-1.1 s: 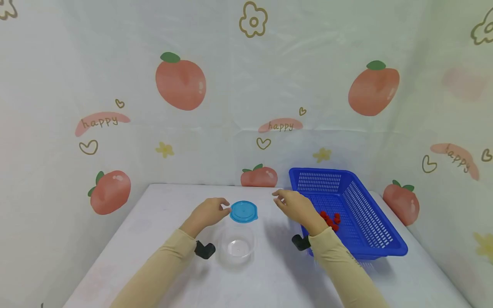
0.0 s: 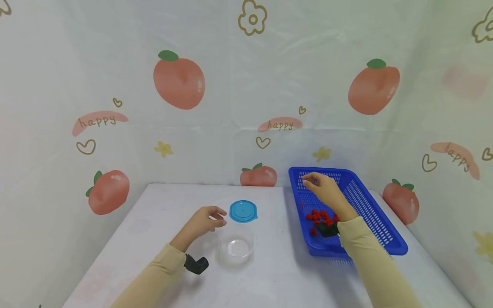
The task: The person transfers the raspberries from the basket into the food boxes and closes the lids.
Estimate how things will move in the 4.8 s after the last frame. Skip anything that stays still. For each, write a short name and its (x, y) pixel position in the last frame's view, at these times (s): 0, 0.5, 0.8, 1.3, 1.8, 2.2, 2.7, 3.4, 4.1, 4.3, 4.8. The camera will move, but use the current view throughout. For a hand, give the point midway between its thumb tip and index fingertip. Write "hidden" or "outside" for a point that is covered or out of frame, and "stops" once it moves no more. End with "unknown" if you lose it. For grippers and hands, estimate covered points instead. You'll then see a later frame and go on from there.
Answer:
red raspberry: hidden (324, 223) (324, 223) (324, 223) (324, 223) (324, 223) (324, 223) (324, 223) (324, 222) (323, 220) (318, 211)
left hand: (223, 220) (223, 227) (223, 228) (223, 230) stops
right hand: (301, 181) (311, 188) (312, 194) (320, 206) (320, 218) (323, 222) (325, 224) (326, 227) (326, 226) (325, 225) (321, 216)

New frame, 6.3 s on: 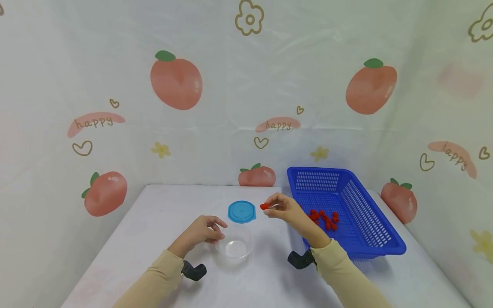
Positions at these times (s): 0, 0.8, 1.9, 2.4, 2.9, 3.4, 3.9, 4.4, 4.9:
red raspberry: (264, 206) (248, 234) (242, 244) stops
right hand: (262, 210) (245, 238) (245, 239) (246, 239) (249, 227) (279, 185) (302, 183) (309, 209) (314, 222)

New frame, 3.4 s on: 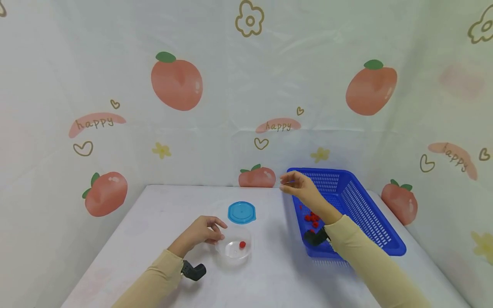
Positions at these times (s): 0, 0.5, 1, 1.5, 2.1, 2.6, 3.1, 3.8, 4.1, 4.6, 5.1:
red raspberry: (315, 225) (315, 225) (315, 225) (315, 225) (315, 225) (315, 226) (315, 226) (314, 216) (314, 209) (313, 197) (307, 191)
right hand: (279, 185) (302, 184) (309, 210) (314, 223) (315, 228) (317, 230) (317, 231) (314, 221) (312, 214) (311, 200) (306, 193)

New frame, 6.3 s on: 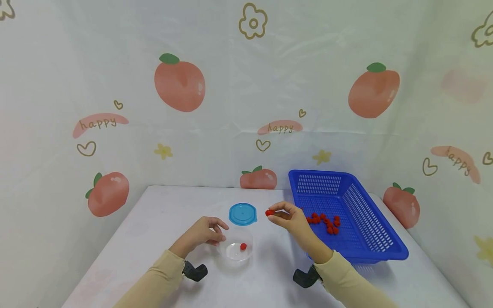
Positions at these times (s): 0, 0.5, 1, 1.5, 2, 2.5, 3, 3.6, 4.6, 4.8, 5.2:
red raspberry: (270, 213) (254, 236) (250, 242) (249, 243) (249, 243) (250, 243) (250, 244) (230, 247) stops
right hand: (267, 215) (251, 239) (246, 245) (246, 245) (246, 246) (246, 245) (246, 246) (247, 246) (250, 239) (254, 232) (276, 200)

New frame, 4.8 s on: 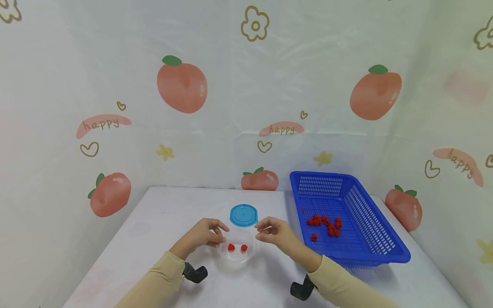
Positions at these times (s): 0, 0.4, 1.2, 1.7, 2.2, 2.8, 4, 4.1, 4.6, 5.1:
red raspberry: (314, 237) (314, 237) (314, 237) (314, 237) (314, 237) (315, 237) (313, 233) (312, 232) (308, 213) (309, 194)
right hand: (255, 233) (277, 201) (308, 196) (306, 215) (308, 229) (312, 239) (313, 239) (312, 237) (307, 216) (307, 197)

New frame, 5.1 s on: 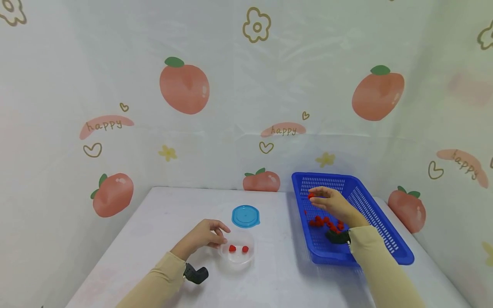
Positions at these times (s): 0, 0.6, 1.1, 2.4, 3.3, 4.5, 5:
red raspberry: (311, 195) (301, 192) (283, 203) (252, 244) stops
right hand: (309, 198) (298, 194) (281, 207) (249, 246) stops

